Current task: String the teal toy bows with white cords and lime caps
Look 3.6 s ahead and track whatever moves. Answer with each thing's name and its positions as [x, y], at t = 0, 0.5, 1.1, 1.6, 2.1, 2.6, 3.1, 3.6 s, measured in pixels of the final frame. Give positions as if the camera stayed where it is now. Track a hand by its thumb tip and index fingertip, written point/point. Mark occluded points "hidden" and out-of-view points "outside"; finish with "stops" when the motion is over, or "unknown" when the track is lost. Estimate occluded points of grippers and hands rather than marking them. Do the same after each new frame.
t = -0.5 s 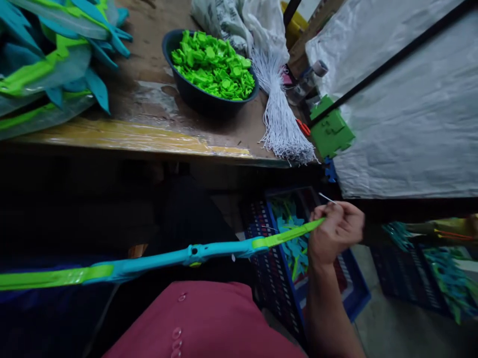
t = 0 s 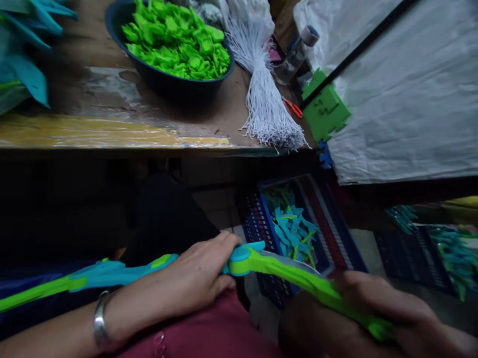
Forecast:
teal toy bow with lime tips: [157, 268] [184, 257] [251, 247] [226, 256] [181, 272] [130, 293] hidden [43, 331]
white cord: [301, 212] [291, 234] [318, 174] [98, 208] [89, 221] [146, 236] outside hidden
left hand: [234, 284]/[245, 251] [229, 265]/[237, 252] [239, 262]/[244, 251] unknown

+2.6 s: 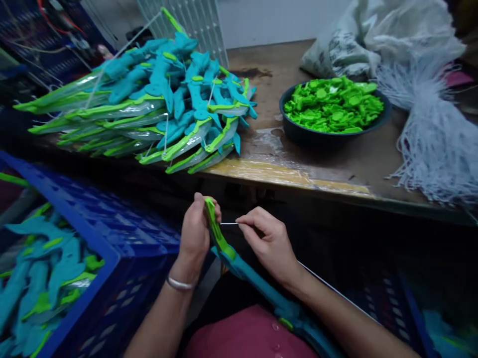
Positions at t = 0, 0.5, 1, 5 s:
teal toy bow with lime tips: [284, 310] [189, 253] [258, 303] outside
white cord: [306, 268] [274, 282] hidden [232, 245]
left hand: [201, 193]/[215, 204] [122, 263]/[167, 257] [76, 273]/[99, 296] [194, 232]/[206, 261]
right hand: [242, 224]/[234, 228] [205, 243]/[196, 252] [227, 232]/[228, 255] [237, 239]/[227, 242]

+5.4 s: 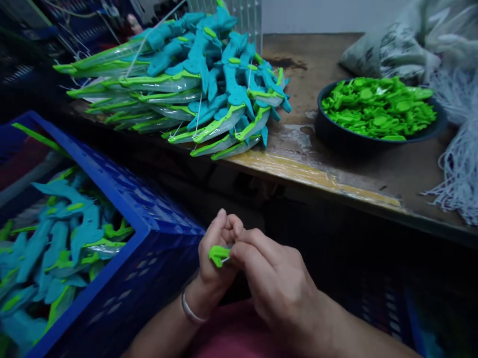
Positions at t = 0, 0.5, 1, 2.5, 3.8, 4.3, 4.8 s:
teal toy bow with lime tips: [219, 256] [218, 252] [230, 278] [239, 264] [259, 266] [268, 271] [279, 276]
white cord: [226, 260] hidden hidden [258, 251] hidden hidden [274, 253]
left hand: [223, 212]/[237, 237] [223, 207]/[235, 234] [208, 210]/[238, 224] [236, 218]/[240, 227] [257, 221]/[251, 229] unknown
right hand: [239, 259]/[228, 266] [227, 264]/[217, 264] [225, 247]/[219, 230] [232, 218]/[246, 220] [245, 216]/[247, 226] unknown

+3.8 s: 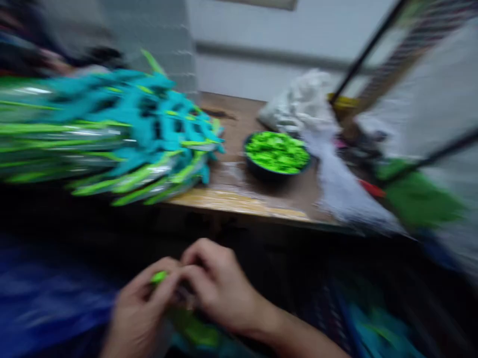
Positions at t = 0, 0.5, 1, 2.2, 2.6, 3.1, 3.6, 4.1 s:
teal toy bow with lime tips: [190, 328] [201, 329] [212, 330] [196, 340] [200, 335] [200, 334] [190, 331] [190, 329]
white cord: hidden hidden [203, 304] [193, 323] [208, 318] [202, 319] [190, 313] [188, 302]

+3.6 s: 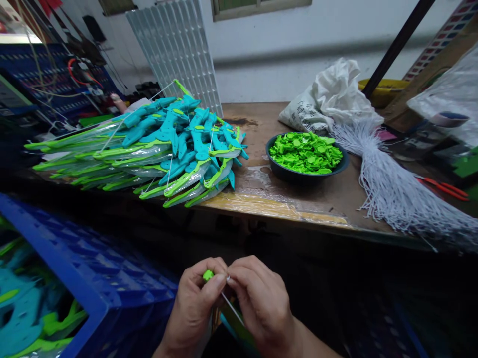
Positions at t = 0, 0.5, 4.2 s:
white cord: [232, 308] [230, 298] hidden
left hand: [226, 274]/[222, 291] [226, 269]/[223, 287] [192, 259]/[165, 228]
right hand: [237, 280]/[226, 284] [236, 279]/[229, 288] [281, 160]/[285, 161]

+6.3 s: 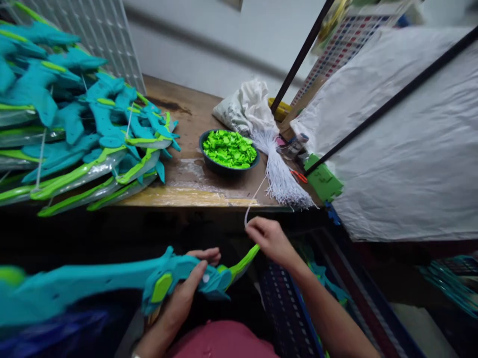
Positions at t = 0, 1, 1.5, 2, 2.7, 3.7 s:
teal toy bow with lime tips: [161, 281] hidden hidden hidden hidden [90, 319]
white cord: [252, 201] [256, 219] [305, 260] [239, 238] [225, 232] [225, 226]
right hand: [246, 226]/[246, 232] [258, 194]/[262, 195] [326, 211]/[326, 208] [257, 248]/[252, 247] [233, 235]/[230, 239] [231, 223]/[230, 229]

